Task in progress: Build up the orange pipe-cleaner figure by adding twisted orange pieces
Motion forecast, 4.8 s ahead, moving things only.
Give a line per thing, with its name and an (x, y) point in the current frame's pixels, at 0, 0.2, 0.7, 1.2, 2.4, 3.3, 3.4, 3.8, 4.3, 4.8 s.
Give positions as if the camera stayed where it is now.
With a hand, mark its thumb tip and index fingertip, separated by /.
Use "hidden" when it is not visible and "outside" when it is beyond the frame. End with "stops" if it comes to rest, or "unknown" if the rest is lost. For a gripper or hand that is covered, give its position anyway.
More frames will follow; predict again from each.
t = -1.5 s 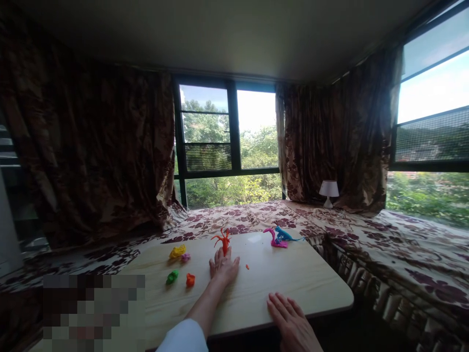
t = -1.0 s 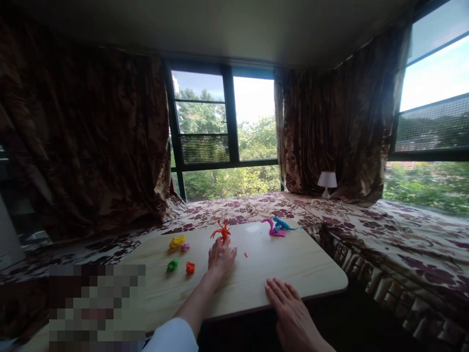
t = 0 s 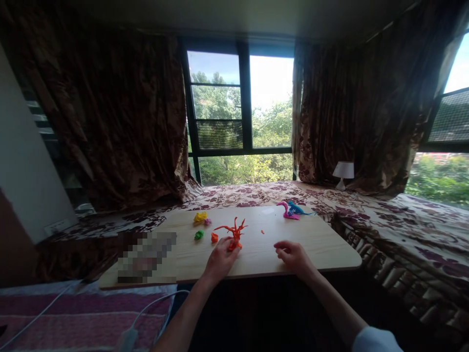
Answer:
short orange strip: hidden hidden hidden hidden hidden hidden hidden (249, 221) (260, 242) (264, 242)
left hand: (238, 246)/(240, 242) (237, 246)/(240, 242) (237, 246)/(239, 240) (238, 248)/(241, 241) (236, 248)/(241, 241) (237, 248)/(242, 242) (237, 248)/(242, 242) (238, 249)/(243, 243) (241, 256)/(245, 245) (239, 270)/(246, 262)
right hand: (279, 248)/(274, 248) (257, 236)/(254, 236) (237, 236)/(237, 235) (244, 230)/(244, 229) (245, 232)/(239, 222) (241, 232)/(242, 229) (241, 231)/(242, 229) (252, 222)/(254, 220) (261, 243)/(262, 242) (266, 232)/(265, 229)

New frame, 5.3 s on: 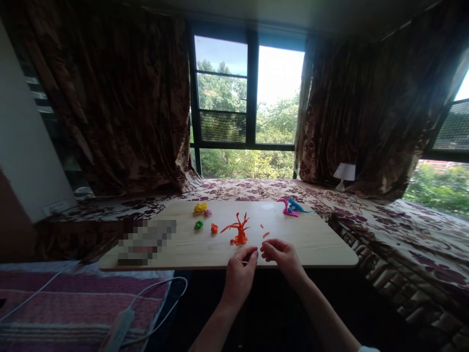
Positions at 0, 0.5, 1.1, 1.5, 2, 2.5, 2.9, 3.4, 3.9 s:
small shaped orange piece: (259, 251) (256, 258) (255, 262) stops
left hand: (258, 253)/(262, 249) (257, 262)/(260, 260) (253, 265)/(253, 262) (255, 267)/(257, 265) (254, 266)/(255, 262) (256, 270)/(258, 264) (253, 268)/(252, 264) (253, 269)/(253, 266) (252, 268)/(252, 262)
right hand: (266, 244)/(263, 245) (260, 257)/(256, 260) (261, 261)/(254, 261) (261, 262)/(256, 267) (260, 263)/(257, 265) (263, 265)/(259, 271) (266, 261)/(260, 266) (260, 266)/(258, 272) (260, 265)/(257, 270)

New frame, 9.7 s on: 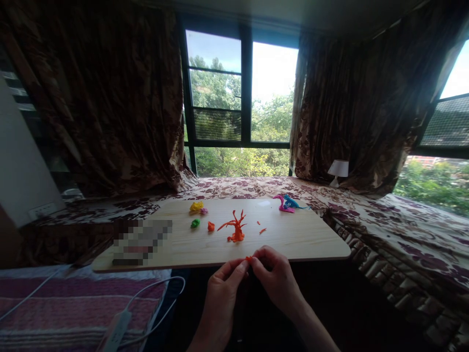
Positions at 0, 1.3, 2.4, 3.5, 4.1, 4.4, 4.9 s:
orange branching tree figure: (237, 227) (226, 233) stops
small shaped orange piece: (249, 259) (215, 227) stops
left hand: (248, 265)/(248, 261) (215, 230)/(214, 228) (216, 229)/(216, 226) (215, 230)/(215, 229) (216, 226)/(217, 231) stops
right hand: (254, 260)/(254, 267) (221, 226)/(219, 227) stops

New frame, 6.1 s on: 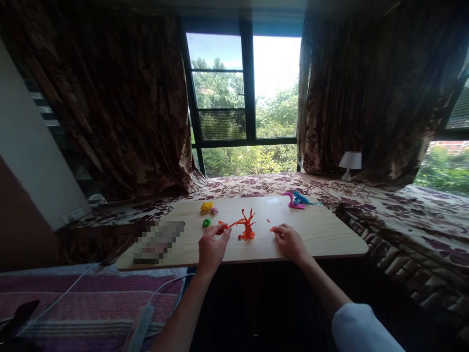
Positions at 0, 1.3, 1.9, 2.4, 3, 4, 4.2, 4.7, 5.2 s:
short orange strip: (273, 230) (273, 230) (271, 229) (249, 263) (250, 264) (237, 244) (231, 243) stops
small shaped orange piece: (229, 227) (221, 220) stops
left hand: (230, 229)/(228, 225) (247, 242)/(248, 236) (253, 264)/(256, 258) (251, 264)/(255, 262) (251, 265)/(254, 270) (236, 245)/(241, 242) (251, 252)/(257, 250) stops
right hand: (278, 234)/(272, 232) (277, 234)/(272, 234) (272, 222)/(273, 221) (254, 265)/(248, 266) (256, 265)/(252, 271) (262, 236)/(258, 235) (262, 240)/(257, 237) (260, 241)/(256, 241) (260, 244)/(257, 247)

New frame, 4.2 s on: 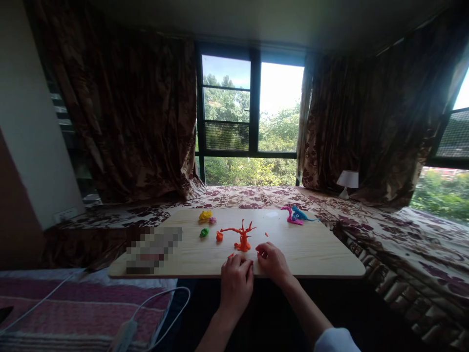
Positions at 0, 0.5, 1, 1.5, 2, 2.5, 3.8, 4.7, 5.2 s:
orange branching tree figure: (243, 236) (243, 236) (243, 236) (243, 236) (244, 234) (255, 233) (258, 236) stops
small shaped orange piece: (222, 231) (222, 231) (222, 231) (222, 231) (222, 231) (237, 215) stops
left hand: (250, 266)/(256, 264) (251, 268)/(256, 263) (250, 269)/(256, 263) (248, 266)/(254, 261) (254, 255)/(253, 241) (257, 248)/(262, 241) (258, 253)/(264, 248) stops
right hand: (261, 255)/(256, 251) (259, 255)/(255, 255) (259, 259)/(256, 261) (259, 259)/(255, 259) (263, 253)/(260, 246) (275, 224)/(268, 218) (274, 216)/(264, 224) (266, 226)/(262, 214) (265, 231)/(261, 219)

